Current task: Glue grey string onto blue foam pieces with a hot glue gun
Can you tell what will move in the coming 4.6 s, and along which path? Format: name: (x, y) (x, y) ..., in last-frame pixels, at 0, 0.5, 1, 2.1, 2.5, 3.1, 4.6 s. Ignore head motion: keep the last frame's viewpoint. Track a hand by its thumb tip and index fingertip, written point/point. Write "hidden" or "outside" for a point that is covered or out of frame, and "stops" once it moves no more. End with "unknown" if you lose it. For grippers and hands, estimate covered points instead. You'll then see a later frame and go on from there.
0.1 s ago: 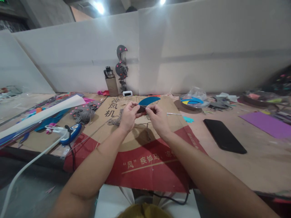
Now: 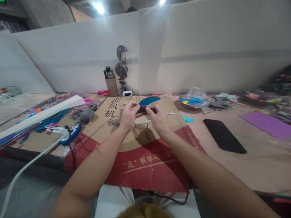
left hand: (140, 105)/(138, 105) (141, 105)/(137, 105) (141, 106)/(139, 106) (140, 110)/(139, 108) (141, 106)/(140, 107) (145, 109)/(145, 109) (143, 110)/(141, 111)

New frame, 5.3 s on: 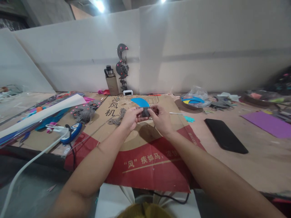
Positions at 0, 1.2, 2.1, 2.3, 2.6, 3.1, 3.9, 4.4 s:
blue foam crescent: (143, 105) (145, 102) (125, 96) (125, 96) (128, 96) (129, 97) stops
blue hot glue gun: hidden hidden (150, 112) (156, 113) (156, 110) (157, 97) (150, 105) (151, 104)
grey string: (117, 121) (116, 121) (129, 123) stops
left hand: (144, 109)/(143, 109) (146, 106)/(144, 107) (125, 99)/(125, 100) (125, 99)/(126, 99) (128, 99)/(127, 101) (131, 100)/(130, 102) (134, 102)/(134, 103) (132, 101)/(132, 102)
right hand: (149, 109)/(150, 108) (150, 107)/(151, 109) (150, 110)/(151, 116) (156, 117)/(161, 119) (157, 116)/(157, 116) (152, 108)/(152, 103) (147, 112)/(147, 106) (148, 112)/(147, 105)

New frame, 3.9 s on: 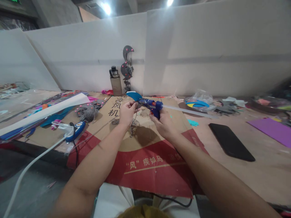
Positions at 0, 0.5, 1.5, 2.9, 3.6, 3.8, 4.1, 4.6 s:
blue foam crescent: (136, 97) (135, 97) (134, 97) (146, 101) (149, 103) stops
blue hot glue gun: (154, 106) (155, 106) hidden (157, 115) stops
grey string: (134, 124) (134, 124) (134, 123) (120, 122) stops
left hand: (138, 102)/(138, 104) (136, 101)/(136, 102) (136, 101)/(135, 102) (147, 105)/(146, 105) (148, 106)/(146, 107) stops

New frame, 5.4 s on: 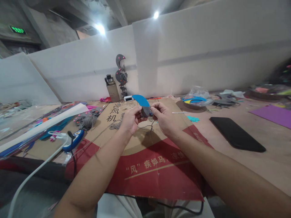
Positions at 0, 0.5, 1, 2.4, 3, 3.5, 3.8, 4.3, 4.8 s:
blue foam crescent: (143, 104) (142, 103) (143, 104) (146, 104) (146, 103) (152, 104) (152, 104) (152, 104) (124, 93)
grey string: (116, 125) (116, 125) (115, 125) (120, 124) (120, 124) (120, 124) (120, 124) (119, 124) (127, 123)
left hand: (142, 107)/(143, 108) (141, 107)/(141, 108) (142, 107)/(142, 108) (154, 115)/(147, 111) (151, 111)/(145, 110) (149, 109)/(144, 110) (148, 109)/(145, 108) (145, 107)/(143, 107) (120, 98)/(118, 99)
right hand: (151, 107)/(152, 109) (150, 107)/(151, 110) (150, 107)/(153, 111) (152, 107)/(152, 110) (149, 110)/(147, 111) (148, 110)/(148, 111) (148, 110)/(148, 111) (148, 110)/(148, 111) (142, 116)/(140, 119)

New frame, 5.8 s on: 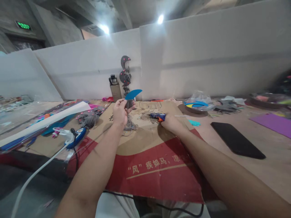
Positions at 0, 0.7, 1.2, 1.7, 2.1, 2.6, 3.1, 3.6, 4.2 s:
blue foam crescent: (131, 96) (135, 98) (138, 98) (142, 99) (142, 99) (139, 98) (137, 97) (143, 99) (150, 102)
blue hot glue gun: (159, 117) (167, 97) (155, 106) (153, 109) (153, 109) (155, 108) (157, 106) (159, 115) (168, 115)
grey string: (130, 125) (130, 126) (131, 127) (132, 127) (132, 127) (132, 127) (131, 127) (118, 126) (120, 126)
left hand: (127, 100)/(125, 100) (130, 102)/(129, 102) (134, 102)/(132, 102) (137, 103)/(134, 103) (137, 103)/(134, 103) (135, 102)/(132, 102) (133, 101)/(130, 101) (138, 103)/(135, 103) (145, 107)/(145, 105)
right hand: (162, 122)/(163, 120) (159, 108)/(161, 102) (150, 114)/(149, 112) (149, 115)/(148, 110) (149, 115)/(149, 110) (151, 114)/(150, 110) (152, 113)/(152, 112) (160, 119)/(166, 120) (147, 111)/(150, 107)

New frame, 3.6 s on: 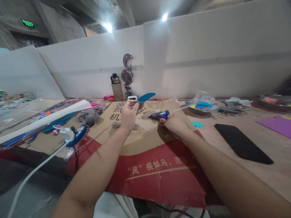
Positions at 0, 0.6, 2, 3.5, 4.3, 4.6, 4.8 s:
blue foam crescent: (144, 99) (152, 102) (153, 103) (156, 104) (157, 104) (155, 106) (153, 107)
blue hot glue gun: (161, 116) (170, 116) hidden hidden hidden hidden hidden
left hand: (139, 102)/(137, 102) (147, 107)/(146, 105) (145, 106)/(142, 106) (148, 105)/(146, 107) (148, 106)/(146, 106) stops
right hand: (162, 119)/(167, 120) (148, 111)/(152, 107) (153, 110)/(154, 112) (156, 108)/(157, 112) (157, 108)/(159, 111) (155, 110)/(156, 112) (153, 111)/(154, 114)

